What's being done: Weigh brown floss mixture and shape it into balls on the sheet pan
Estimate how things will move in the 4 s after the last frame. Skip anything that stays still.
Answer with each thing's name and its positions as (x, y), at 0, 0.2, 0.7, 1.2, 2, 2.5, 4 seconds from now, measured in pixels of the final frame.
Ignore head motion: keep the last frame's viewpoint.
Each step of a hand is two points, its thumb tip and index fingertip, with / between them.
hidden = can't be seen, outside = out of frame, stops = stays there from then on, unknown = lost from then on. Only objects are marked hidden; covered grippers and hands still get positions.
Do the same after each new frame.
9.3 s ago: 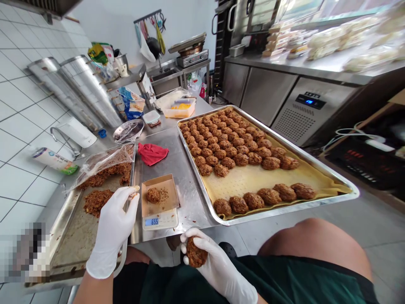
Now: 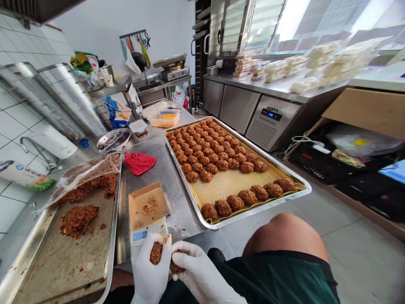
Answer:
brown floss ball: (156, 253) (143, 221) (151, 206) stops
small scrap of brown floss: (177, 265) (188, 255) (188, 254) (174, 250) (178, 247) (173, 249) (182, 254)
left hand: (164, 239)/(161, 244) (153, 215)/(151, 213) (141, 225)/(143, 219) (173, 252)/(179, 244) (173, 252)/(179, 240) (169, 252)/(174, 248) (178, 256)/(182, 242)
right hand: (173, 255)/(171, 255) (181, 244)/(178, 249) (184, 244)/(180, 237) (179, 243)/(170, 234) (182, 249)/(175, 232) (176, 249)/(169, 237) (181, 244)/(175, 233)

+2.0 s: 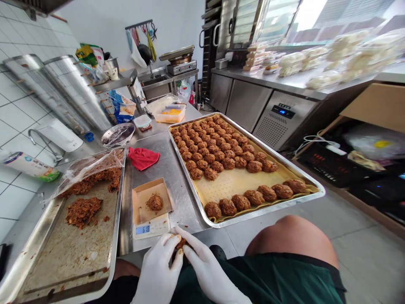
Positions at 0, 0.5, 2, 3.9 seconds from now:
small scrap of brown floss: (180, 243) (175, 245) (185, 250) (187, 253)
left hand: (175, 248)/(182, 237) (171, 247)/(177, 244) (181, 252)/(184, 239) unknown
right hand: (185, 246)/(179, 228) (179, 246)/(172, 233) (184, 240)/(179, 229) (186, 254)/(180, 247)

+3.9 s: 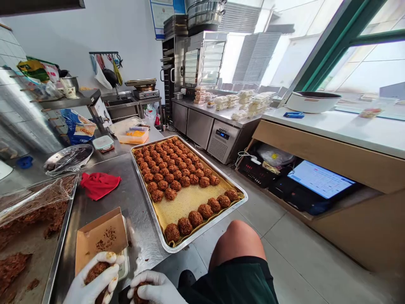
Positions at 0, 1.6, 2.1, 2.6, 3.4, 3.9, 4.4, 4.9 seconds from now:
brown floss ball: hidden (156, 265) (153, 245) (151, 228) (161, 213) stops
large clump of brown floss mixture: (11, 272) (11, 272) (11, 272) (11, 272) (11, 272) outside outside (15, 278)

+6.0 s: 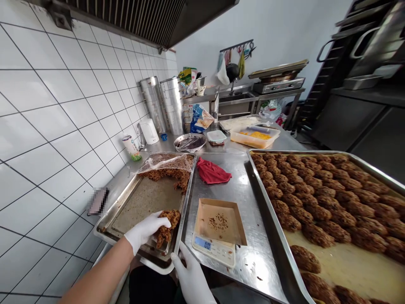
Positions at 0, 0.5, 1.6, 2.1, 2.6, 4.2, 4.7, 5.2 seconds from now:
large clump of brown floss mixture: (166, 228) (179, 229) (177, 221) (181, 225) (192, 250) (260, 297) outside outside
left hand: (170, 226)/(173, 223) (172, 243)/(176, 200) (174, 224)/(177, 211) (169, 226)/(167, 208) (197, 249)/(199, 231) outside/(247, 265) outside outside
right hand: (174, 252)/(172, 239) (179, 212)/(174, 204) (182, 219)/(182, 201) (189, 221)/(189, 205) (196, 223)/(190, 222) unknown

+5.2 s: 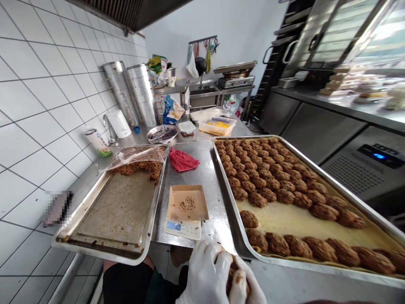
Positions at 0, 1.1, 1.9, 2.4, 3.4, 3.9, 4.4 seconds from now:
large clump of brown floss mixture: (233, 274) (239, 286) (253, 284) (271, 293) (250, 278) (242, 285) (241, 282)
brown floss portion: hidden (203, 256) (217, 252) (217, 257) (193, 205) stops
left hand: (234, 273)/(235, 264) (220, 248)/(214, 261) (219, 236)/(221, 239) (222, 231)/(228, 250) (239, 297)/(242, 271) (221, 277)/(228, 261) (191, 204)/(193, 198)
right hand: (233, 258)/(228, 254) (241, 278)/(228, 256) (268, 278)/(245, 254) (284, 279)/(254, 254) (255, 266)/(245, 258) (251, 271)/(237, 263) (252, 270)/(233, 254)

